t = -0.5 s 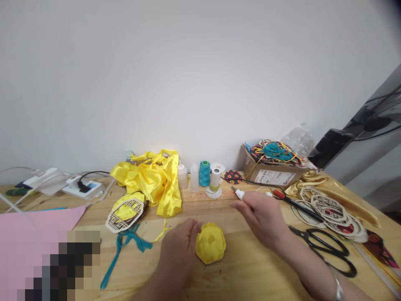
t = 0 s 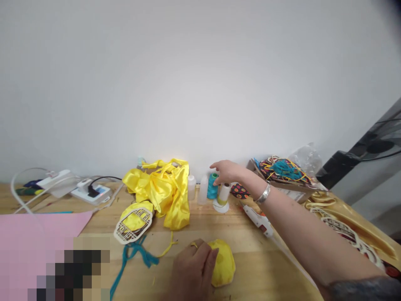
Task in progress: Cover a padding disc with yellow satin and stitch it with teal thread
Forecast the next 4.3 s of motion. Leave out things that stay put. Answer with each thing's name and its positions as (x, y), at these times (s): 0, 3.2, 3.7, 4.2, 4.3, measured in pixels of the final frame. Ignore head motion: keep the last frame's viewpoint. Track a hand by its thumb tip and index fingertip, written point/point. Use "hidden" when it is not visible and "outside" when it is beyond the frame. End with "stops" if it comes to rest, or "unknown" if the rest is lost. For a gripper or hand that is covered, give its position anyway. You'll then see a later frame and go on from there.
white cone with yellow thread: (223, 195) (222, 184) stops
right hand: (212, 175)/(211, 170) outside/(208, 294) (251, 205)/(249, 216) (252, 158)/(249, 164) (242, 169)/(242, 175)

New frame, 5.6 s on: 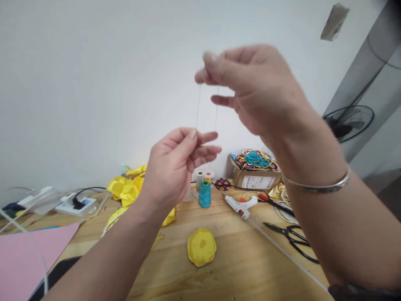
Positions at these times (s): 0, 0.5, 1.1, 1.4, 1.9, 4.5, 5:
large black scissors: (291, 237) (291, 237) (291, 237) (291, 237) (291, 237) hidden (250, 258)
thin strand of thread: (199, 105) (206, 199) (209, 222) (215, 205) (208, 223) (203, 231) (202, 233)
left hand: (201, 133)/(206, 141) (200, 209)/(205, 213) (204, 231)/(210, 237) (191, 228)/(193, 213) (212, 235)/(215, 233) (199, 238)/(205, 229) (197, 236)/(202, 233)
right hand: (205, 68)/(203, 94) (216, 177)/(213, 186) (214, 199)/(216, 212) (215, 202)/(220, 214) (212, 206)/(212, 219) unknown

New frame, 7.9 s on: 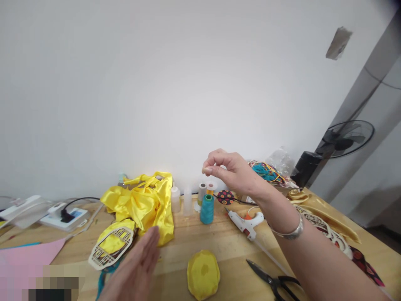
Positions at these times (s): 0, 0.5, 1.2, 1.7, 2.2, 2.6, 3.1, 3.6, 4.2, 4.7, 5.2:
large black scissors: (276, 284) (276, 284) (276, 284) (276, 284) (278, 290) (279, 293) outside outside outside (255, 286) outside
thin strand of thread: (204, 176) (199, 186) (203, 201) (196, 232) (193, 265) (197, 271) (199, 275) (199, 285) (193, 266) (200, 280) (210, 298)
left hand: (144, 247)/(153, 229) (195, 197)/(198, 185) (199, 211)/(203, 214) (191, 228)/(194, 233) (190, 262)/(192, 267) (192, 268)/(195, 271) (196, 275)/(198, 274) (206, 289)/(212, 285) (191, 264)/(193, 264) (177, 253)/(201, 255) (195, 272)/(213, 271)
right hand: (205, 169)/(206, 176) (202, 184)/(203, 192) (208, 176)/(205, 181) (221, 172)/(209, 171) (290, 300)/(280, 281) outside/(283, 296) outside outside outside (257, 297)/(251, 292) (213, 286)/(213, 300)

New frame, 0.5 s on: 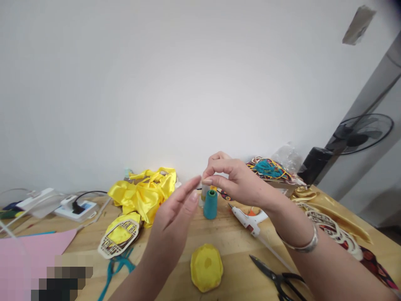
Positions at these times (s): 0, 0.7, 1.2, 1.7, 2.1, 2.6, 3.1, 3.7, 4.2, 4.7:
large black scissors: (279, 281) (279, 281) (279, 281) (281, 286) (282, 289) outside outside outside (258, 282) outside
thin strand of thread: (202, 181) (206, 197) (199, 226) (196, 258) (200, 264) (202, 268) (201, 278) (196, 259) (203, 273) (212, 290)
left hand: (198, 192)/(201, 180) (201, 206)/(206, 209) (194, 223)/(197, 228) (193, 256)/(196, 260) (195, 261)/(198, 263) (199, 268)/(201, 267) (209, 281)/(215, 278) (194, 257)/(196, 257) (180, 246)/(204, 249) (198, 265)/(216, 265)
right hand: (205, 179)/(206, 188) (211, 171)/(209, 177) (225, 168)/(213, 167) (294, 297)/(283, 277) outside/(286, 292) outside outside outside (260, 292)/(254, 287) (216, 279)/(216, 292)

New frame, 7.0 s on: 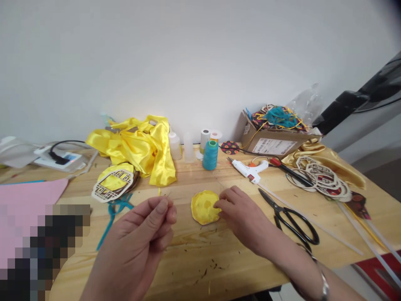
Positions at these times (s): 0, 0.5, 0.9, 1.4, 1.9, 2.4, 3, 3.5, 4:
thin strand of thread: hidden hidden (208, 206) (205, 221) (203, 198) (211, 220) (207, 205) (215, 208) (215, 217)
sewing needle: (169, 195) (167, 201) (203, 211) hidden hidden hidden hidden (211, 205) (214, 206)
left hand: (171, 203)/(168, 208) (174, 208)/(173, 214) (204, 210)/(205, 216) (197, 199)/(195, 204) (172, 189)/(171, 192) (205, 206)/(208, 210) (203, 198)/(198, 207) (212, 203)/(211, 216) (214, 205)/(219, 211)
right hand: (228, 210)/(219, 212) (216, 203)/(213, 207) (215, 196)/(214, 204) (223, 231)/(219, 243) (242, 205)/(240, 212) (223, 242)/(213, 243) (229, 219)/(221, 221) (217, 211)/(214, 209) (220, 217)/(219, 227)

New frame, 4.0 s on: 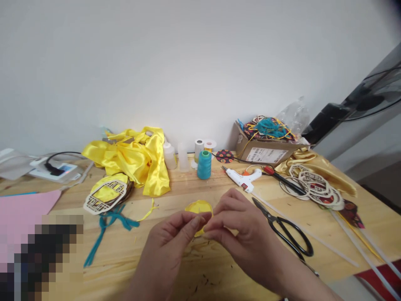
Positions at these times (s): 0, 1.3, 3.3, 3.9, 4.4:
thin strand of thread: (204, 228) (213, 225) (208, 224) (193, 218) (191, 196)
sewing needle: (204, 217) (214, 226) (203, 212) (193, 216) (192, 185)
left hand: (204, 216)/(209, 222) (214, 227)/(217, 247) (203, 212)/(208, 219) (204, 219)/(212, 229) (191, 204)/(197, 210)
right hand: (208, 228)/(207, 239) (211, 219)/(216, 223) unknown

